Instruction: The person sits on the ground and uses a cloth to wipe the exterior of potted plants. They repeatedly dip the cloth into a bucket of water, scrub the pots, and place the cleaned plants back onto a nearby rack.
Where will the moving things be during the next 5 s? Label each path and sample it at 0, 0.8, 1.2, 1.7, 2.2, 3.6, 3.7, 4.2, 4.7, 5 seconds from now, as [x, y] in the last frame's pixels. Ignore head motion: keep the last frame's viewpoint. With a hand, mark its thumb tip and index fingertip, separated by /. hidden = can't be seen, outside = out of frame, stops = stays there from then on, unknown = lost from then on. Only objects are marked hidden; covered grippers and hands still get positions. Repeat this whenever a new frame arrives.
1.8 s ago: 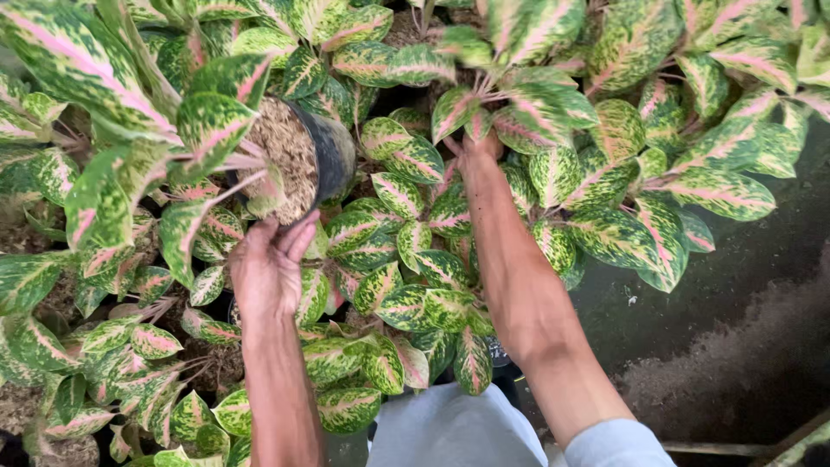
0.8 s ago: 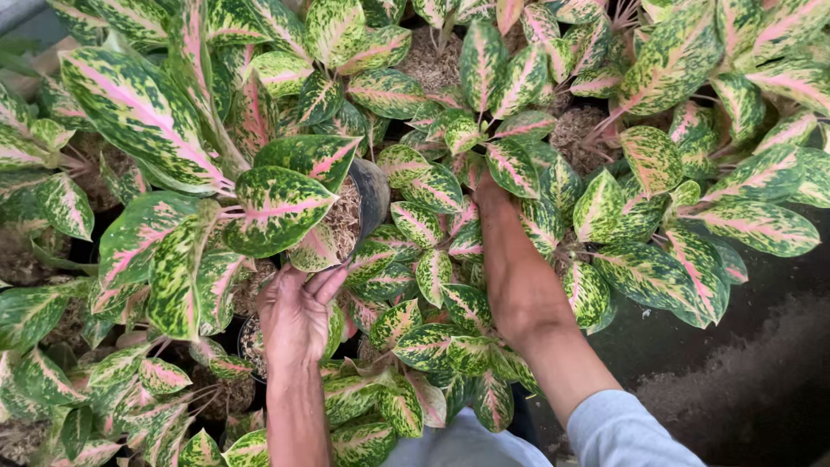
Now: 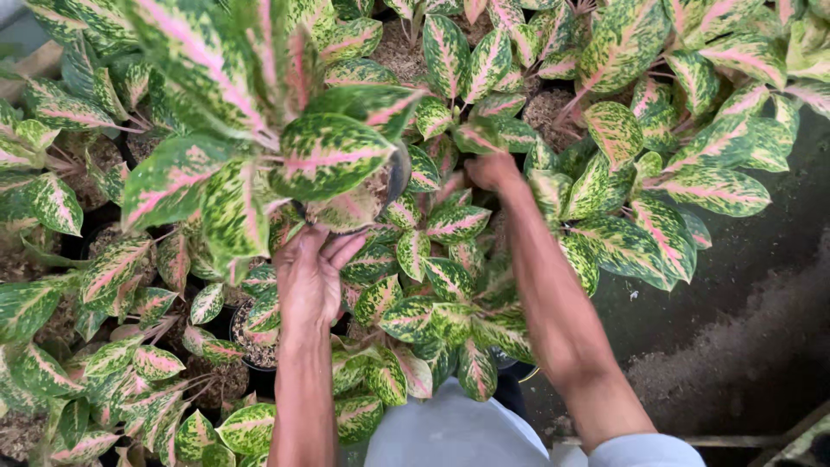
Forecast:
large pink-veined plant in black pot: [331, 182] [753, 356] [817, 448] [755, 423] [714, 407] [551, 329] [541, 325] [512, 317] stops
gray wiping cloth: hidden hidden hidden hidden hidden hidden hidden [506, 337] [510, 355] [498, 346]
left hand: [320, 229]/[332, 230] [680, 370]/[693, 363] [750, 464]/[712, 392] [700, 435]/[697, 400] [659, 409]/[661, 383] [532, 342]/[537, 331] [524, 336]/[531, 327] [496, 324]/[508, 317] [494, 322]/[506, 314] [492, 318]/[504, 310]
right hand: [468, 169]/[463, 164] outside/[815, 367] outside outside outside/[745, 454] [491, 368]/[494, 367] [491, 359]/[493, 354] [491, 336]/[491, 337] [525, 362]/[524, 349] [511, 347]/[514, 337]

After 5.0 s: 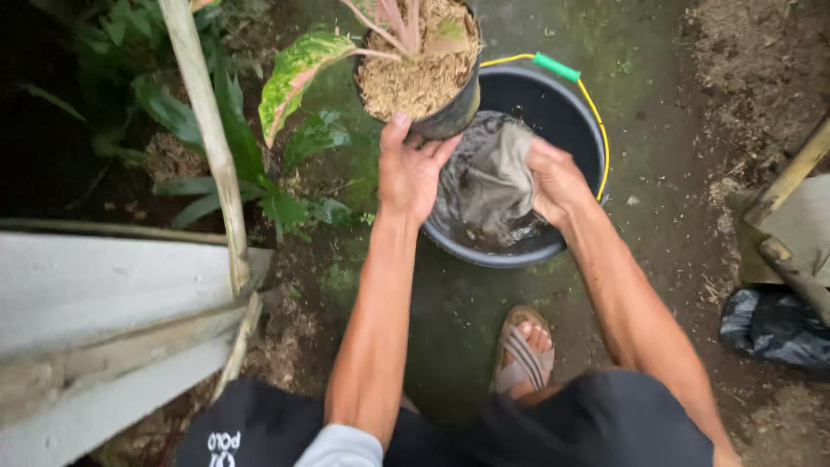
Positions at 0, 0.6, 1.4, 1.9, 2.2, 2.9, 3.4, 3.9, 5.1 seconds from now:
large pink-veined plant in black pot: [418, 62] [448, 82] [472, 97] [464, 115] [446, 93] [448, 100] [489, 126] [496, 113] [509, 101]
gray wiping cloth: [498, 175] [529, 152] [537, 107] [517, 145] [501, 192] [553, 133] [545, 96] [572, 130] [578, 131]
left hand: [395, 116]/[418, 95] [443, 130]/[442, 111] [479, 148]/[464, 125] [463, 162]/[474, 145] [428, 144]/[453, 128] [437, 155]/[446, 132] [481, 177]/[484, 153] [483, 160]/[501, 147] [500, 144]/[477, 121]
right hand: [516, 145]/[502, 126] [579, 135]/[562, 111] [527, 125]/[534, 86] [534, 107]/[502, 101] [478, 147]/[480, 144] [569, 148]/[545, 127] [599, 76]/[525, 74] [553, 167]/[559, 110] [576, 157]/[570, 112]

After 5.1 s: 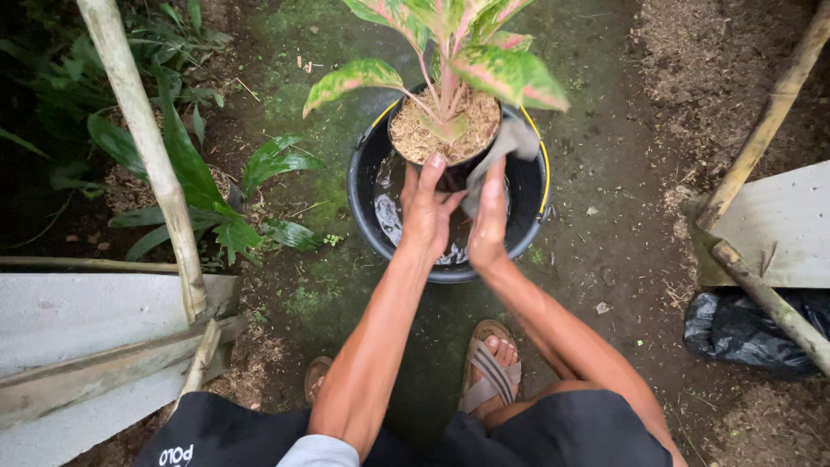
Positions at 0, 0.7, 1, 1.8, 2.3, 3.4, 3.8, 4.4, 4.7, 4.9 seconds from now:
large pink-veined plant in black pot: [445, 123] [462, 136] [467, 132] [439, 129] [429, 128] [426, 127] [382, 107] [388, 108] [421, 128] [433, 140]
gray wiping cloth: [506, 149] [501, 177] hidden hidden hidden [492, 201] [476, 220] [447, 169] [466, 146] [476, 184]
left hand: [434, 163]/[420, 142] [409, 159]/[426, 163] [430, 180]/[431, 155] [443, 175]/[425, 165] [404, 164]/[432, 157] [393, 162]/[436, 153] [352, 153]/[401, 150] [380, 158]/[395, 153] [396, 180]/[422, 160] [392, 181]/[420, 175]
right hand: [503, 173]/[500, 131] [527, 120]/[496, 98] [541, 114]/[514, 97] [482, 148]/[484, 113] [505, 97]/[480, 91] [461, 147]/[458, 127] [453, 235]/[444, 225] [443, 195]/[447, 162] [452, 171]/[463, 127] [518, 107]/[489, 85]

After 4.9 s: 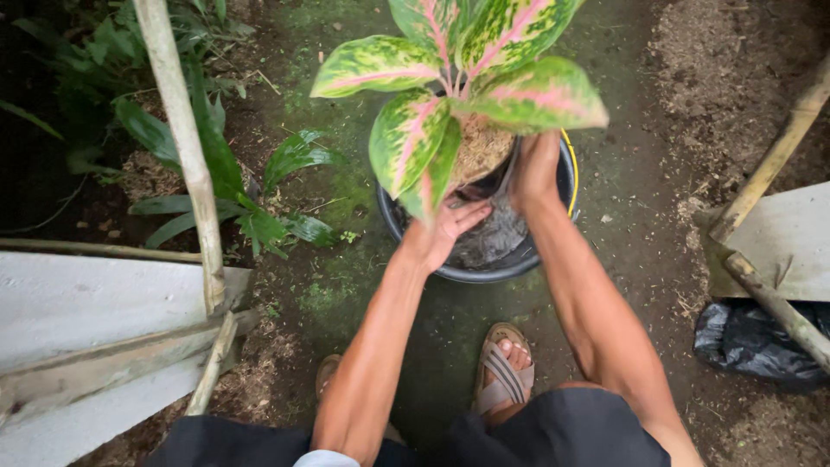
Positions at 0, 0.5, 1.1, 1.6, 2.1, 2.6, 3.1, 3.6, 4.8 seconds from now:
large pink-veined plant in black pot: [467, 136] [476, 132] [466, 134] [455, 124] [409, 97] [444, 120] [440, 120] [468, 142] [484, 141]
gray wiping cloth: [508, 182] hidden hidden [512, 208] [465, 220] [504, 135] [496, 153] [517, 188] hidden
left hand: [424, 175]/[447, 171] [452, 164]/[455, 144] [446, 168]/[450, 154] [407, 153]/[450, 157] [364, 138]/[425, 137] [410, 154]/[448, 161] [429, 153]/[449, 146] [424, 161]/[457, 156] [409, 166]/[450, 154]
right hand: [559, 106]/[526, 84] [554, 120]/[526, 100] [499, 164]/[513, 132] [491, 121]/[465, 133] [470, 207]/[464, 207] [495, 157]/[501, 121] [452, 192]/[485, 144] [539, 105]/[505, 104] [577, 87]/[526, 86]

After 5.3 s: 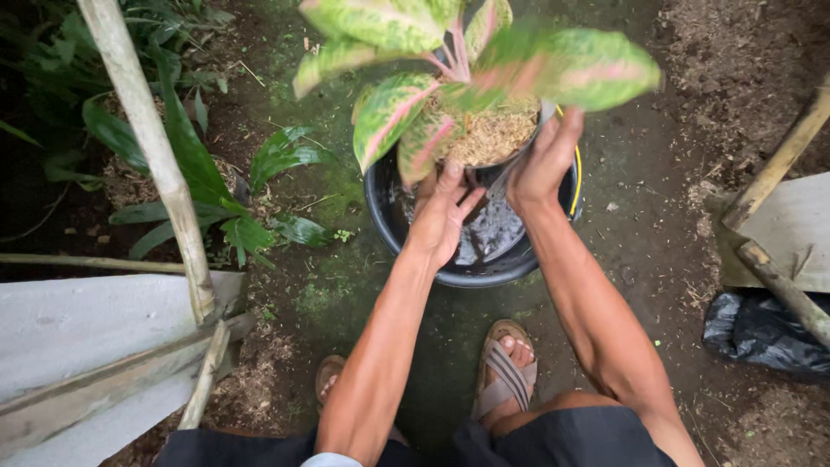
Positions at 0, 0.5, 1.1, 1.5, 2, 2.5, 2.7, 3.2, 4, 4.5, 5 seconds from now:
large pink-veined plant in black pot: [482, 119] [457, 105] [450, 114] [399, 69] [423, 91] [436, 94] [429, 85] [471, 110] [422, 75] [544, 103] [678, 57]
gray wiping cloth: [539, 130] [509, 155] [513, 199] [489, 188] [491, 128] [446, 169] [449, 162] [524, 158] [494, 212] [469, 240] [469, 240]
left hand: [451, 167]/[448, 143] [441, 150]/[471, 155] [407, 148]/[457, 145] [346, 117]/[422, 117] [391, 130]/[420, 130] [414, 129]/[431, 130] [398, 131]/[422, 126] [435, 160]/[446, 155] [353, 124]/[430, 127] [465, 139]/[476, 121] [472, 222]/[466, 212]
right hand: [587, 106]/[551, 70] [468, 214]/[507, 143] [487, 108]/[474, 99] [457, 233]/[452, 223] [470, 135]/[476, 115] [431, 199]/[429, 185] [450, 183]/[438, 154] [572, 71]/[504, 57] [525, 214]/[535, 202] [621, 99]/[542, 88] [773, 96]/[659, 61]

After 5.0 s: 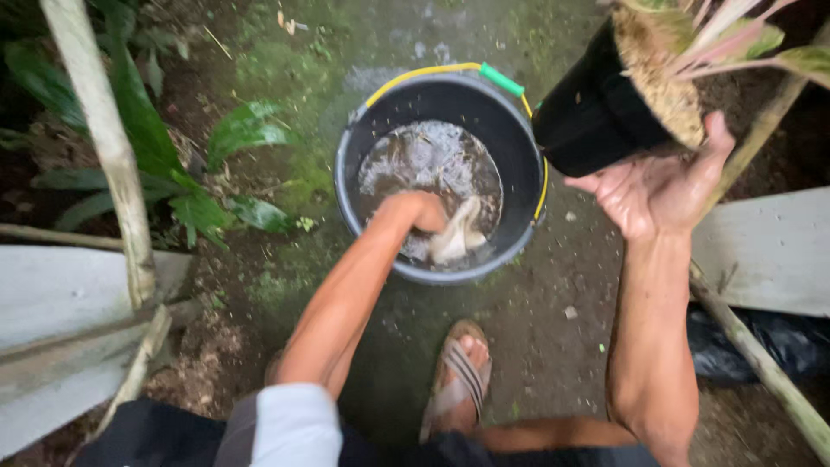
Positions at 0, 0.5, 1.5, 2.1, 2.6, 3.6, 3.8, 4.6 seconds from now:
large pink-veined plant in black pot: [642, 84] [568, 118] [558, 150] [510, 92] [376, 55] [471, 140] [462, 137] [514, 60]
left hand: [442, 228]/[437, 218] [557, 193]/[497, 112] [459, 223]/[461, 183] [458, 168]/[449, 132] [297, 101]/[381, 109] [385, 151]/[437, 141] [374, 149]/[438, 138] [436, 109]/[437, 82]
right hand: [721, 126]/[624, 88] [622, 166]/[550, 151] [618, 176]/[550, 128] [548, 143]/[541, 108] [420, 189]/[427, 188] [557, 86]/[510, 71] [525, 111]/[483, 109] [571, 91]/[549, 90]

